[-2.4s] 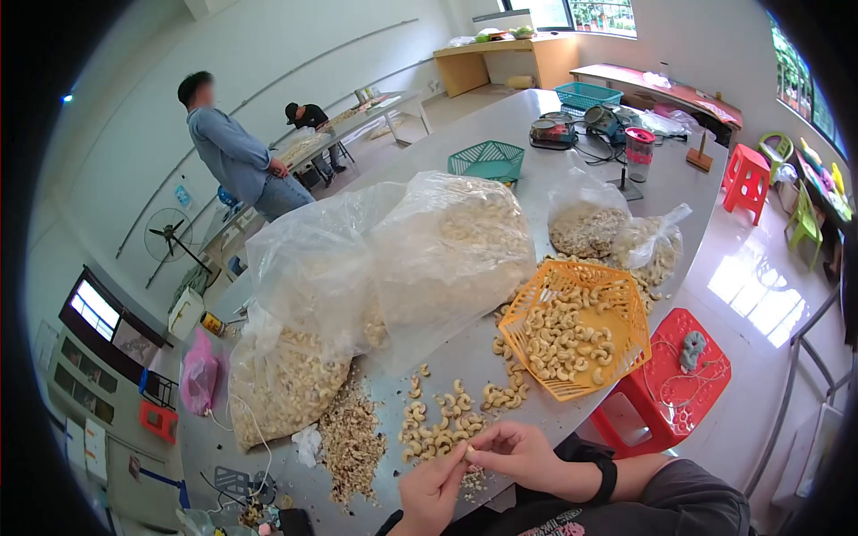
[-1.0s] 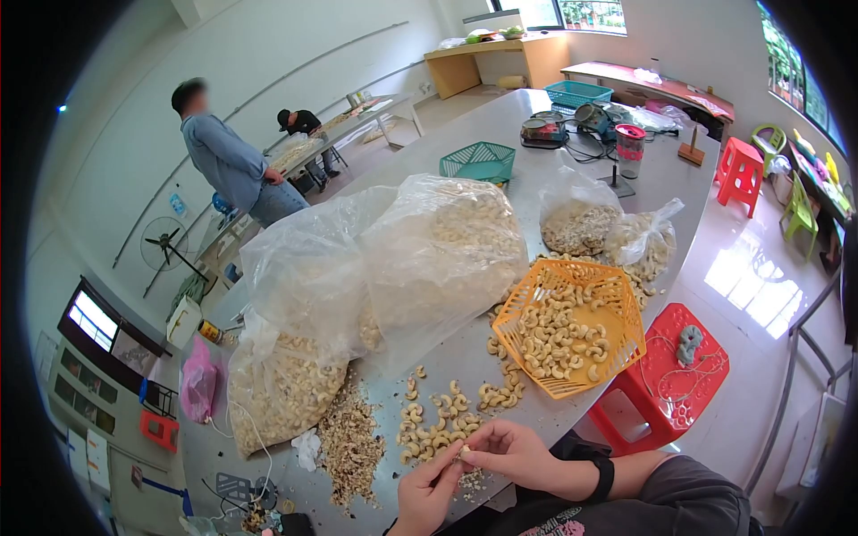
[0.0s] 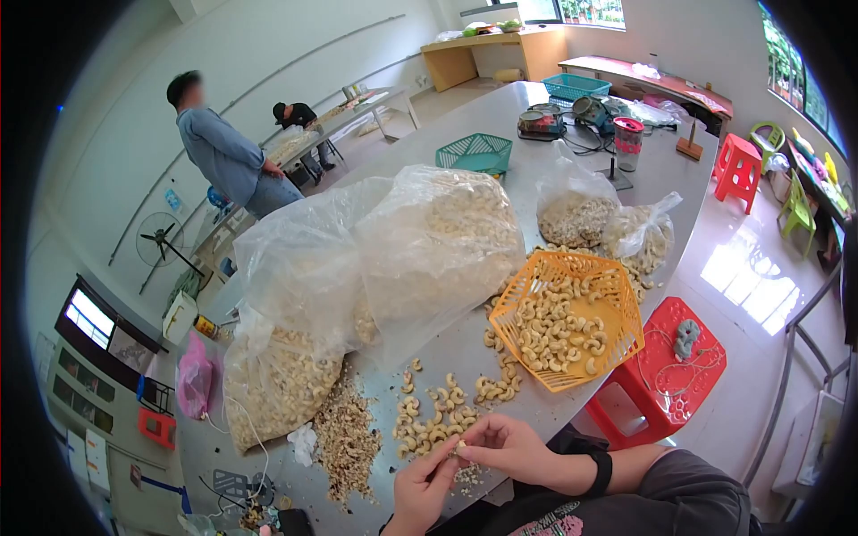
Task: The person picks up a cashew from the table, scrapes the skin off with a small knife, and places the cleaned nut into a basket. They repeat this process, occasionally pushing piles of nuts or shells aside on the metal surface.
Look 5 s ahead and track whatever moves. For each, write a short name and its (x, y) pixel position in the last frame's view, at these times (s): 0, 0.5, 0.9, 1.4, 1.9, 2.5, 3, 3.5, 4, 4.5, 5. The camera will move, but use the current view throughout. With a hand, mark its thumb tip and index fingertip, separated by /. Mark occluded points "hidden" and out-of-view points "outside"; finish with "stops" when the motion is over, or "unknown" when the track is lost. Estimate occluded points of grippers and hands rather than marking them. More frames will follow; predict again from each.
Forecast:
chipped cashew with dark spots: hidden hidden (460, 444) (464, 452) (457, 460) (468, 495) (469, 486) (462, 470) (461, 459) stops

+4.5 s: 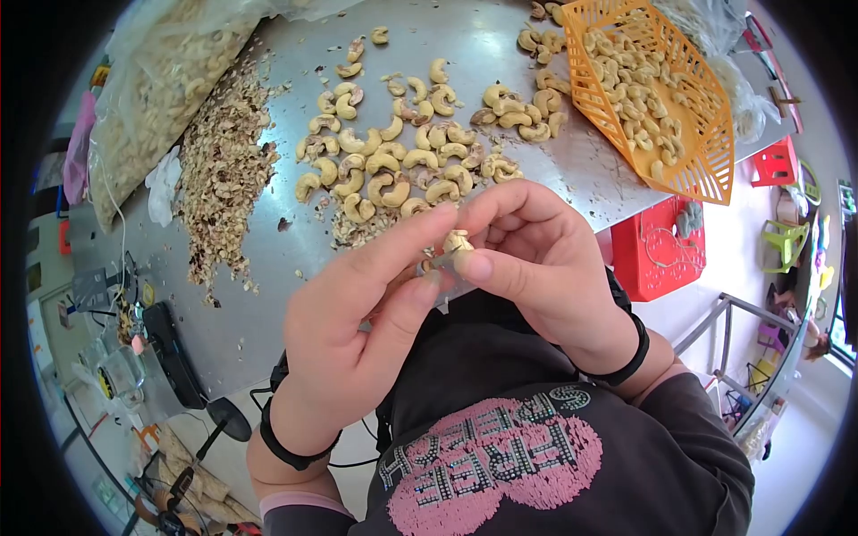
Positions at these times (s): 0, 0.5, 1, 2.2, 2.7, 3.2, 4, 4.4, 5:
small wooden-handled knife: (432, 264) (430, 261) (429, 265) (457, 285) (453, 283) (439, 274) (450, 275) (461, 276) (450, 277)
chipped cashew with dark spots: (457, 244) (458, 246) (469, 237) (480, 259) (479, 257) (465, 267) (480, 249) (483, 255) (477, 249)
left hand: (421, 286)/(432, 216) (414, 275)/(431, 223) (421, 288)/(436, 223) (449, 304)/(469, 236) (448, 309)/(461, 239) (431, 299)/(451, 236) (449, 294)/(455, 216) (439, 282)/(469, 219) (445, 294)/(460, 221)
right hand: (477, 259)/(467, 224) (477, 254)/(463, 224) (495, 232)/(457, 214) (502, 244)/(496, 241) (498, 235)/(488, 237) (486, 281)/(473, 252) (502, 264)/(498, 233) (492, 270)/(505, 240) (505, 259)/(496, 237)

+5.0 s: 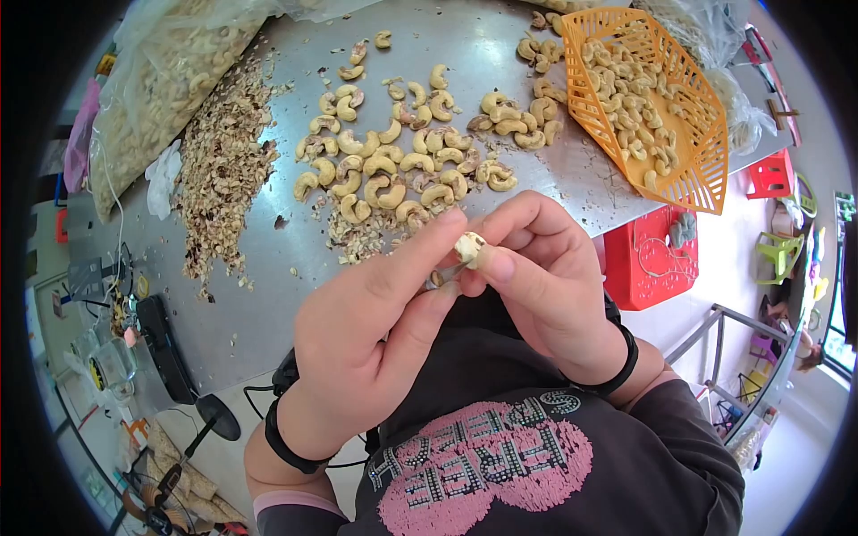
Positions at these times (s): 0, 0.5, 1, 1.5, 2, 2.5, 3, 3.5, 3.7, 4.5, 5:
small wooden-handled knife: (442, 276) (435, 254) (430, 263) (438, 267) (441, 279) (441, 279) (443, 289) (421, 265) (430, 277) stops
chipped cashew with dark spots: (469, 249) (462, 251) (462, 247) (462, 263) (468, 257) (467, 258) (471, 271) (464, 267) (466, 260) (469, 262) (472, 254)
left hand: (437, 293)/(454, 221) (425, 287)/(440, 225) (429, 284)/(439, 215) (431, 287)/(449, 221) (435, 299)/(450, 226) (433, 300)/(439, 227) (434, 301)/(455, 236) (422, 290)/(430, 228) (430, 294)/(439, 227) (408, 276)/(436, 224) (430, 302)/(444, 236)
right hand: (496, 259)/(488, 238) (488, 257)/(472, 244) (495, 237)/(463, 241) (472, 278)/(462, 265) (477, 274)/(471, 263) (470, 277)/(471, 264) (468, 293)/(473, 273) (466, 287)/(470, 272) (470, 280)/(468, 263) (489, 269)/(471, 269) (484, 272)/(478, 243)

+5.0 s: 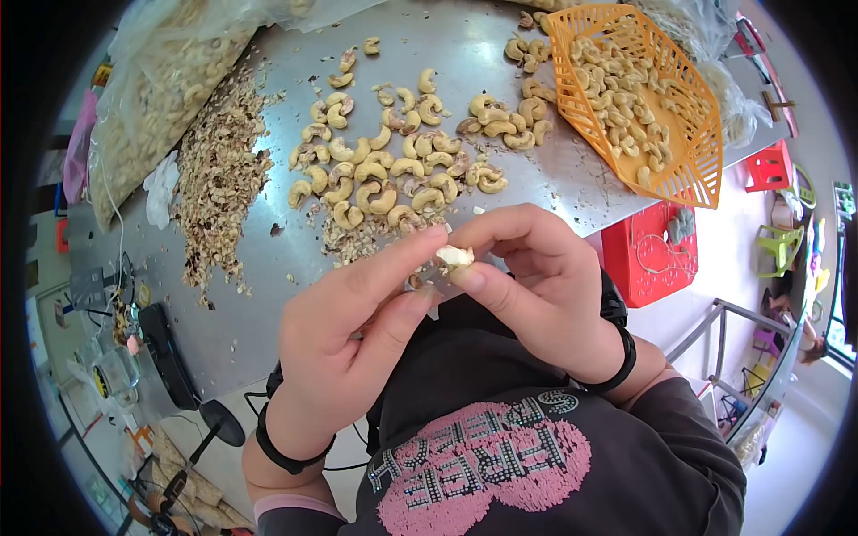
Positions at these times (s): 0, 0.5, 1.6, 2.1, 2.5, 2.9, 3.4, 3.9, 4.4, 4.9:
chipped cashew with dark spots: (456, 257) (457, 254) (446, 285) (446, 272) (450, 270) (450, 271) (461, 256) hidden hidden hidden
left hand: (418, 305)/(429, 240) (407, 306)/(419, 250) (410, 311)/(433, 255) (412, 307)/(427, 237) (409, 301)/(436, 247) (398, 304)/(407, 243) (399, 281)/(418, 223) (367, 249)/(376, 196) (371, 263)/(382, 213) (367, 260)/(374, 215)
right hand: (468, 275)/(461, 247) (471, 269)/(439, 225) (470, 285)/(439, 256) (474, 274)/(451, 246) (469, 276)/(457, 246) (476, 279)/(459, 248) (491, 260)/(469, 234) (700, 332)/(731, 282) outside/(584, 512) outside

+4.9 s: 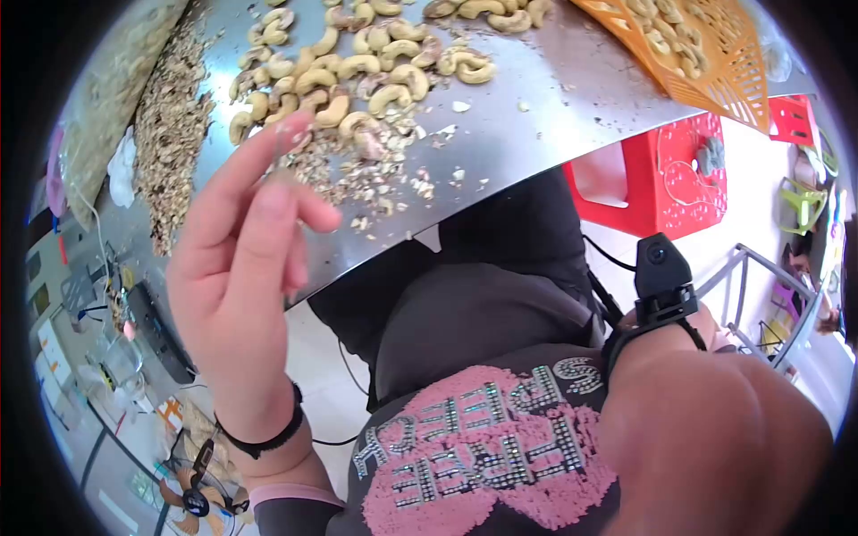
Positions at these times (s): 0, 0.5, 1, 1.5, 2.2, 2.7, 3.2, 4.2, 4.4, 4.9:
small wooden-handled knife: hidden hidden hidden (216, 46) (237, 94) (294, 132) (284, 100) (239, 79) (280, 102) (284, 76)
whole cashew: hidden hidden hidden hidden (398, 97) (396, 111) (387, 91) (371, 105) (379, 95) (367, 109)
loose pile of cashews: (349, 74) (349, 74) (327, 60) (328, 13) outside stops
left hand: (280, 187)/(292, 126) (305, 190)/(323, 169) (173, 142)/(186, 132) (234, 39)/(243, 40) (266, 96)/(260, 84) (335, 149)/(326, 107) (274, 132)/(310, 52) (242, 125)/(265, 47) (271, 141)/(310, 34) (249, 132)/(314, 45)

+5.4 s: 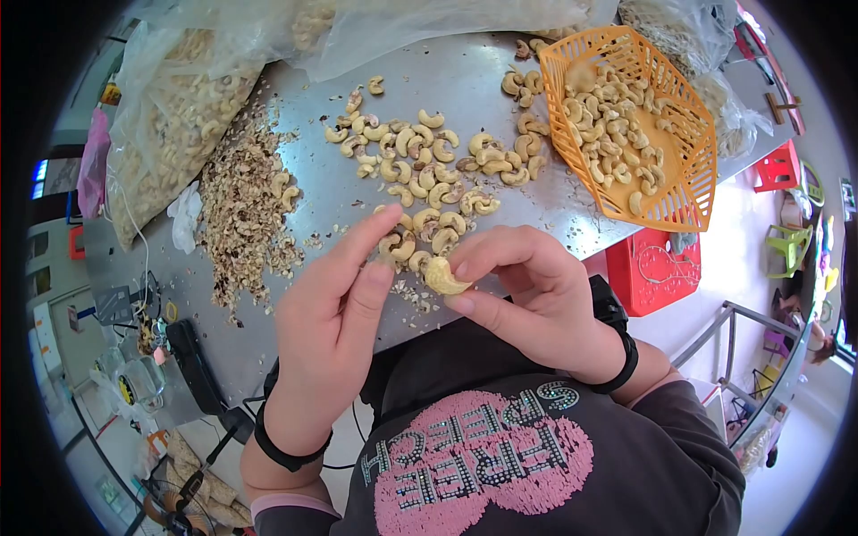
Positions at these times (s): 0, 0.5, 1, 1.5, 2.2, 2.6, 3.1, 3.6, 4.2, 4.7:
small wooden-handled knife: (397, 271) (381, 285) (351, 266) (298, 155) (322, 140) (343, 166) (388, 221) (368, 231) (402, 261) hidden
whole cashew: (444, 277) (443, 285) (541, 199) hidden hidden hidden hidden hidden hidden hidden
whole cashew: hidden hidden hidden hidden hidden (362, 188) (435, 235) (418, 237) (446, 244) (441, 265)
loose pile of cashews: (414, 176) (414, 176) (414, 176) (414, 176) (423, 190) (422, 172) stops
left hand: (382, 271)/(382, 217) (422, 292)/(429, 257) (389, 272)/(404, 239) (323, 149)/(318, 135) (341, 147)/(342, 138) (348, 176)/(357, 172) (419, 228)/(418, 221) (411, 244)/(400, 214) (404, 283)/(422, 226) (404, 285)/(429, 238)
right hand: (459, 309)/(464, 272) (459, 306)/(460, 270) (546, 216)/(558, 192) (599, 196)/(612, 170) (511, 256)/(514, 236) (470, 272)/(468, 238) (435, 251)/(433, 214) (431, 253)/(423, 226) (464, 261)/(460, 235) (465, 288)/(454, 252)

